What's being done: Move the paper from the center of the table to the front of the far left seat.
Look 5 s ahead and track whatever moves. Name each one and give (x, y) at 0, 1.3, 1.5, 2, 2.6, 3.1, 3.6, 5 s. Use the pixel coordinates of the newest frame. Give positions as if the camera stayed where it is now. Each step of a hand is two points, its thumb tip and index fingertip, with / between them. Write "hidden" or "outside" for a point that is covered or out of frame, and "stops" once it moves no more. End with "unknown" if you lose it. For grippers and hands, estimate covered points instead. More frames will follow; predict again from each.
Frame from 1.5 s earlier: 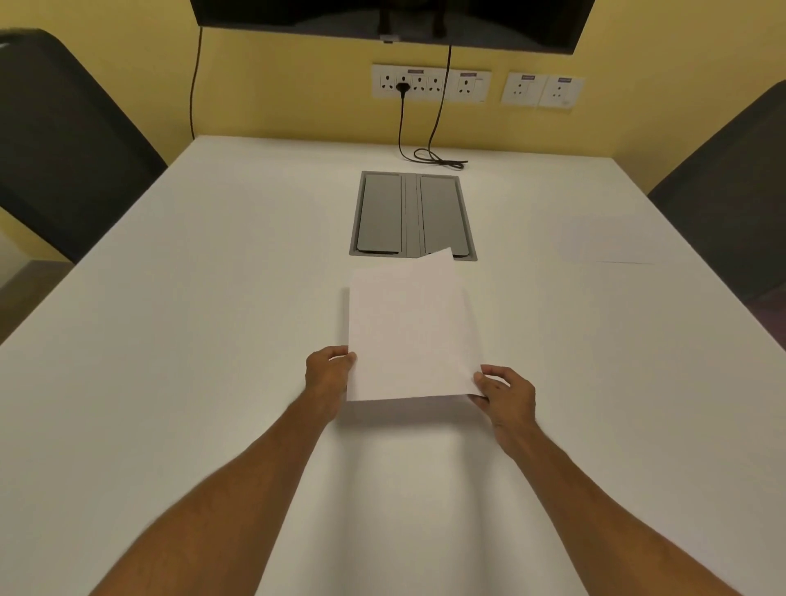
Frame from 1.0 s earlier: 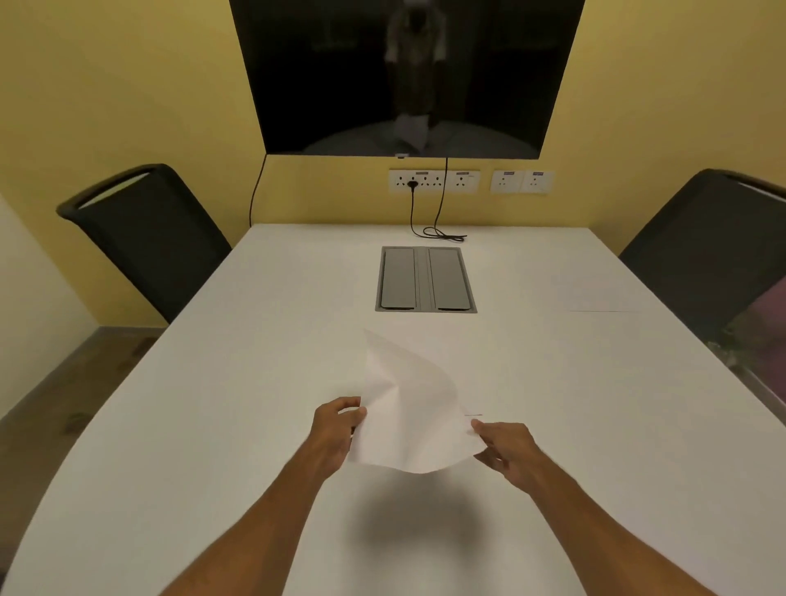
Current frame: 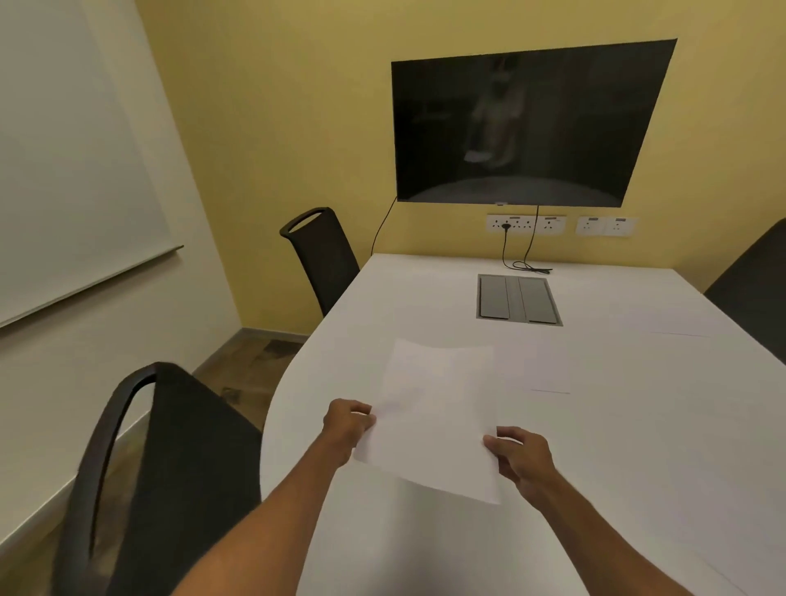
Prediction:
white paper sheet: (434, 415) (387, 419) (389, 433) (381, 461) (377, 473) (378, 473) (378, 473) (363, 454)
left hand: (372, 424)/(375, 418) (318, 401)/(321, 394) (322, 408)/(326, 401) (324, 428)/(334, 425) (325, 438)/(333, 434) (325, 438)/(332, 433) (325, 440)/(331, 435) (347, 407)/(358, 387)
right hand: (485, 444)/(487, 436) (391, 456)/(400, 451) (383, 470)/(393, 468) (365, 491)/(374, 489) (358, 501)/(370, 504) (360, 502)/(374, 501) (363, 502)/(381, 503) (375, 467)/(394, 483)

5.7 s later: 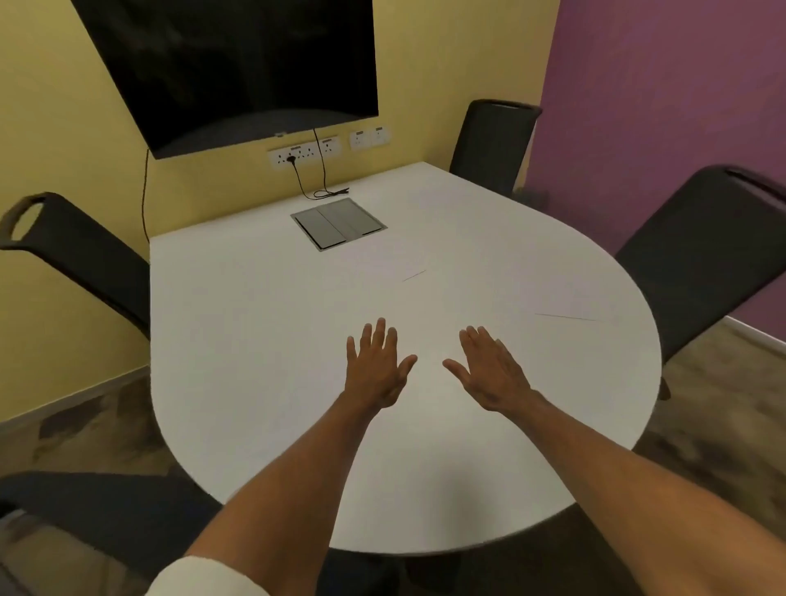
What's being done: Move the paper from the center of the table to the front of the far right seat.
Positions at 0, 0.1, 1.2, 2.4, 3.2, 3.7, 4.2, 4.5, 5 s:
white paper sheet: (383, 261) (383, 261) (383, 261) (383, 261) (382, 265) (386, 258) (401, 241) (392, 256) (299, 333)
left hand: (414, 353)/(392, 327) (440, 354)/(412, 331) (446, 276)/(419, 271) (390, 276)/(375, 272) (387, 283)/(375, 276) (372, 277)/(365, 285) (387, 258)/(387, 257) (384, 277)/(383, 278) (283, 395)/(280, 396)
right hand: (453, 357)/(469, 326) (478, 349)/(490, 317) (459, 271)/(459, 251) (410, 266)/(415, 258) (411, 260)/(413, 259) (420, 257)/(419, 254) (444, 236)/(439, 235) (439, 242)/(433, 241) (369, 305)/(358, 305)

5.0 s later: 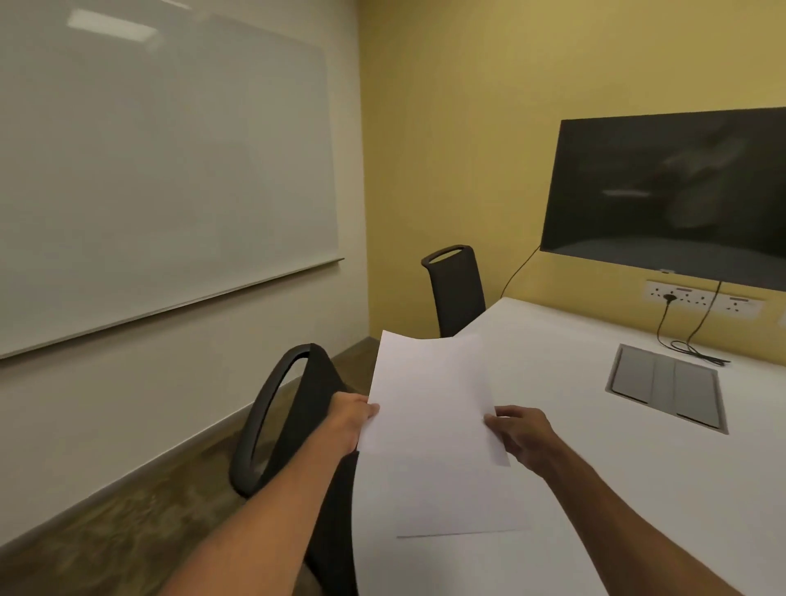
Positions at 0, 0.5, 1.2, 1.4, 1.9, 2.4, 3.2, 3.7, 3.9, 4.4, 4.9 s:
white paper sheet: (431, 397) (233, 374) (234, 316) (252, 305) (291, 272) (350, 255) (432, 238) (469, 243) (485, 251) (506, 268) (510, 284)
left hand: (371, 406)/(372, 407) (172, 398)/(177, 396) (195, 326)/(197, 326) (217, 312)/(220, 312) (266, 272)/(269, 275) (333, 254)/(336, 256) (423, 235)/(427, 237) (466, 240)/(471, 242) (481, 247)/(486, 249) (503, 269)/(509, 271) (510, 287)/(518, 291)
right hand: (479, 424)/(478, 418) (283, 387)/(286, 386) (263, 323)/(271, 321) (275, 311)/(284, 310) (304, 281)/(310, 282) (360, 259)/(367, 261) (433, 248)/(437, 249) (466, 260)/(468, 258) (480, 268)/(484, 267) (497, 285)/(501, 284) (495, 300)/(497, 298)

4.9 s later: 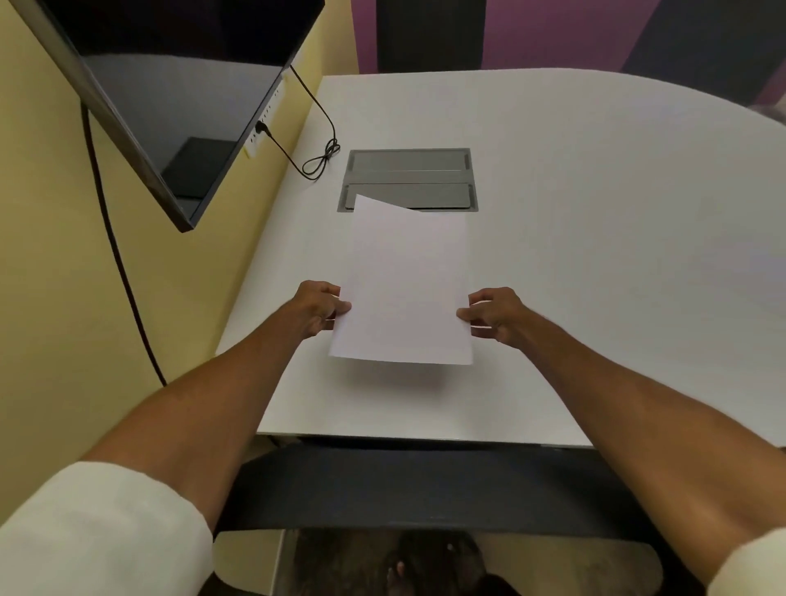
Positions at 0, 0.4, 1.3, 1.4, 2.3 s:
white paper sheet: (404, 283) (406, 303) (405, 323) stops
left hand: (349, 313)/(344, 301) (359, 328)/(360, 317) (365, 353)/(359, 341) stops
right hand: (458, 318)/(465, 307) (453, 336)/(459, 325) (448, 351)/(455, 341) (447, 351)/(453, 342) (448, 354)/(460, 342)

